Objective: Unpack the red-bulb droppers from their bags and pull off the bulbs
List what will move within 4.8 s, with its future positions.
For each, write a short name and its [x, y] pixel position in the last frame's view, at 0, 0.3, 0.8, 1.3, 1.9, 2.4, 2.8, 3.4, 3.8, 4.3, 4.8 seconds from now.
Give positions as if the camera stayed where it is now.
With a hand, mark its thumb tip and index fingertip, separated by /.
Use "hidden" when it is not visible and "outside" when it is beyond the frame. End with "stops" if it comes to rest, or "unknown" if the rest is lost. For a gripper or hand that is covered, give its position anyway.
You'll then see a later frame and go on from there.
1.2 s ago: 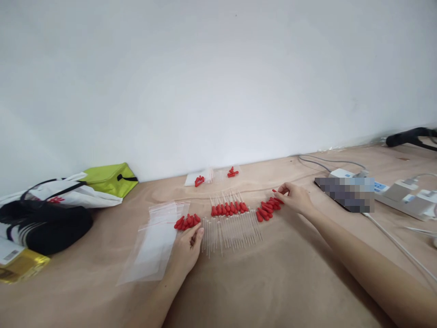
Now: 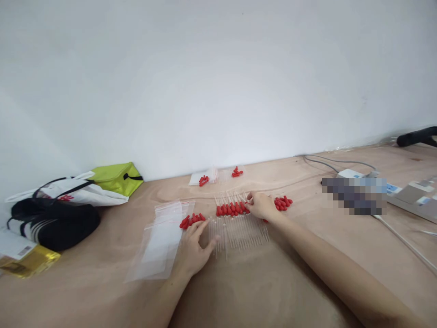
red rubber bulb: [249, 206] [251, 199] [234, 244] [231, 248] [216, 237] [185, 224] [186, 225] [186, 225] hidden hidden hidden
clear glass dropper tube: [244, 197] [243, 191] [247, 241] [243, 247] [246, 238] [233, 226] hidden hidden hidden hidden hidden
red rubber bulb: [218, 211] [218, 211] [218, 211] [218, 211] [218, 211] [218, 211] [218, 211] [218, 210] [212, 213] [232, 244] [231, 251]
clear glass dropper tube: [216, 201] [216, 201] [216, 201] [216, 201] [216, 201] [216, 201] [216, 201] [217, 200] [220, 201] [245, 242] [242, 251]
left hand: [217, 239]/[211, 221] [230, 255]/[220, 220] [235, 248]/[237, 237] [230, 248]/[232, 248] [212, 238]/[216, 234] [191, 220]/[188, 218] [195, 221]/[193, 220] [224, 213]/[217, 212] [211, 216]/[209, 217] [227, 244]/[229, 245] [232, 251]/[230, 255]
right hand: [247, 204]/[248, 200] [252, 201]/[248, 203] [237, 247]/[239, 244] [250, 245]/[248, 246] [260, 238]/[254, 236] [233, 226]/[233, 229] [218, 247]/[224, 235] [258, 228]/[255, 230] [257, 229]/[252, 223] [247, 243]/[243, 240] [247, 249]/[247, 252]

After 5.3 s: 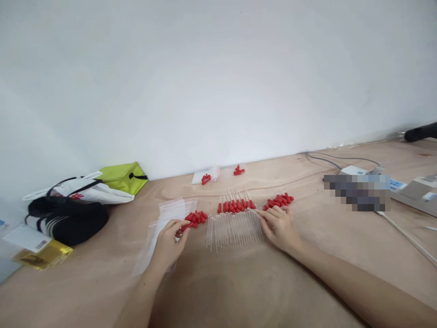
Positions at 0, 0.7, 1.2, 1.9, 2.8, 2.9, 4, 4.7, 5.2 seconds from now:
red rubber bulb: [184, 228] [201, 236] [201, 236] hidden hidden hidden hidden hidden hidden
clear glass dropper tube: [251, 210] [256, 226] hidden hidden hidden hidden hidden hidden hidden
red rubber bulb: [219, 208] [219, 208] [219, 206] [231, 240] [233, 248] [232, 249] [194, 229] hidden hidden
clear glass dropper tube: [220, 198] [220, 198] [221, 196] [245, 238] [242, 247] [242, 248] [258, 217] [260, 224] hidden
red rubber bulb: hidden hidden hidden [225, 207] [225, 207] [225, 207] [225, 207] [226, 206] [227, 222]
clear glass dropper tube: hidden hidden hidden [224, 197] [224, 197] [224, 197] [224, 197] [225, 195] [237, 211]
left hand: [189, 227]/[191, 226] [195, 223]/[189, 220] [221, 205]/[217, 211] [227, 241]/[227, 244] [229, 246]/[233, 253] [230, 248]/[233, 255] [203, 227]/[200, 231] [227, 202]/[225, 210] [223, 223]/[221, 227]
right hand: [261, 217]/[255, 214] [250, 232]/[251, 220] [257, 216]/[257, 217] [248, 240]/[243, 229] [249, 245]/[249, 247] [249, 246]/[249, 248] [259, 221]/[258, 215] [260, 215]/[260, 215] [258, 225]/[259, 217]

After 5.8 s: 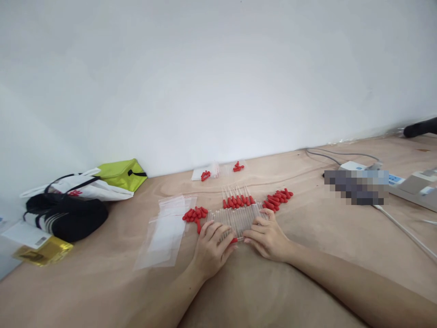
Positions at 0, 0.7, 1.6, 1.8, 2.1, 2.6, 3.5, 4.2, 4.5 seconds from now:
red rubber bulb: [234, 240] [232, 246] [189, 225] stops
clear glass dropper tube: [242, 238] [242, 244] [254, 220] [254, 222] hidden hidden hidden hidden hidden
red rubber bulb: [225, 203] [225, 203] [225, 203] [225, 203] [225, 203] [225, 202] [231, 234] [234, 240] [233, 241]
clear glass dropper tube: [223, 193] [223, 193] [223, 193] [223, 193] [223, 193] [227, 192] [243, 233] [243, 239] [243, 240]
left hand: [235, 242]/[235, 236] [229, 244]/[228, 248] [193, 224]/[187, 230] [195, 220]/[191, 225] [226, 208]/[221, 209] [224, 203]/[222, 206] [230, 237]/[234, 231] [229, 239]/[232, 246] [228, 240]/[232, 247]
right hand: [246, 239]/[243, 238] [250, 241]/[248, 242] [253, 218]/[252, 216] [249, 224]/[250, 217] [249, 230]/[251, 218] [254, 219]/[253, 212] [248, 231]/[243, 231] [250, 237]/[248, 239] [250, 238]/[248, 240]

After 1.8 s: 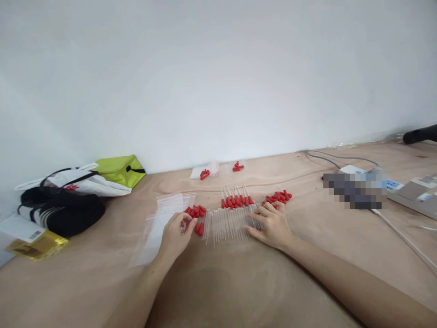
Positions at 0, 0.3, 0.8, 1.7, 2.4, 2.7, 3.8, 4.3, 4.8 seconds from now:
red rubber bulb: [223, 203] [223, 203] [223, 202] [229, 234] [231, 241] [231, 241] [179, 218] [182, 220] hidden
clear glass dropper tube: [222, 193] [222, 193] [226, 192] [241, 233] [240, 240] [240, 240] [249, 222] [249, 224] hidden
left hand: [193, 219]/[189, 224] [225, 208]/[219, 209] [223, 202]/[220, 206] [228, 237]/[232, 231] [227, 239]/[230, 246] [226, 240]/[230, 247] [182, 217]/[176, 222] [191, 215]/[189, 219] [235, 198]/[230, 204]
right hand: [247, 225]/[249, 218] [246, 231]/[249, 219] [252, 220]/[251, 213] [246, 232]/[241, 232] [248, 238]/[246, 240] [248, 239]/[246, 241] [246, 222]/[249, 220] [247, 220]/[247, 211] [265, 210]/[264, 212]

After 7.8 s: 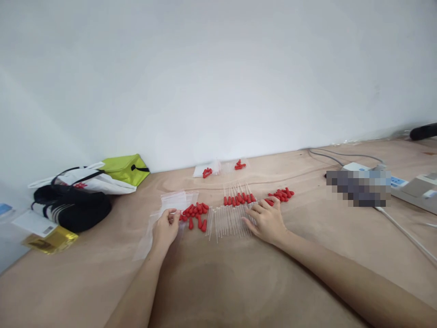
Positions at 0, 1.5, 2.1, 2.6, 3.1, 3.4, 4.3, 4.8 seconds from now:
red rubber bulb: [225, 200] [230, 210] [231, 230] [235, 234] [213, 227] [186, 211] [184, 219] hidden
clear glass dropper tube: [225, 190] [246, 202] [244, 230] [244, 234] [258, 222] [258, 211] [256, 223] hidden
left hand: [179, 212]/[178, 212] [227, 212]/[226, 212] [227, 232]/[228, 229] [233, 234]/[237, 236] [217, 230]/[221, 232] [188, 212]/[190, 206] [191, 216]/[188, 215] [224, 199]/[221, 202]
right hand: [245, 217]/[247, 215] [262, 215]/[260, 201] [248, 231]/[243, 228] [249, 231]/[250, 233] [262, 223]/[263, 228] [262, 212]/[255, 211] [246, 246]/[242, 216] [250, 240]/[245, 209]

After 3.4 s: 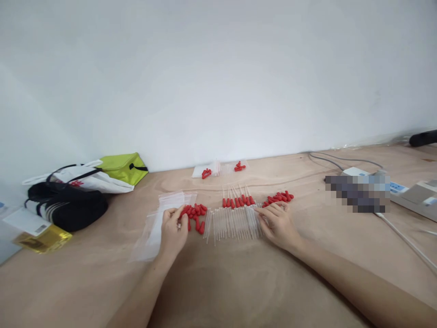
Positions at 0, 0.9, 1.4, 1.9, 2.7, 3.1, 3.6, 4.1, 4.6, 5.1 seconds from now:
clear glass dropper tube: [257, 214] [254, 226] hidden hidden hidden hidden hidden hidden hidden hidden
red rubber bulb: [225, 202] [225, 202] [223, 201] [225, 210] [230, 230] [232, 236] [228, 236] [175, 206] [175, 219] [176, 220]
clear glass dropper tube: [224, 192] [224, 192] [224, 192] [219, 184] [240, 230] [240, 235] [241, 235] [244, 213] [242, 222] hidden
left hand: [186, 214]/[187, 207] [189, 217]/[186, 216] [223, 200]/[219, 204] [217, 194]/[216, 198] [229, 231]/[232, 226] [232, 235]/[232, 237] [225, 233]/[227, 237] [175, 209]/[175, 203] [181, 210]/[181, 208] [226, 201]/[221, 205]
right hand: [261, 215]/[254, 214] [244, 250]/[241, 219] [248, 244]/[244, 212] [248, 241]/[246, 209] [243, 230]/[240, 227] [245, 234]/[244, 234] [249, 233]/[247, 232] [246, 211]/[243, 213] [234, 236]/[241, 221] [245, 232]/[248, 222]

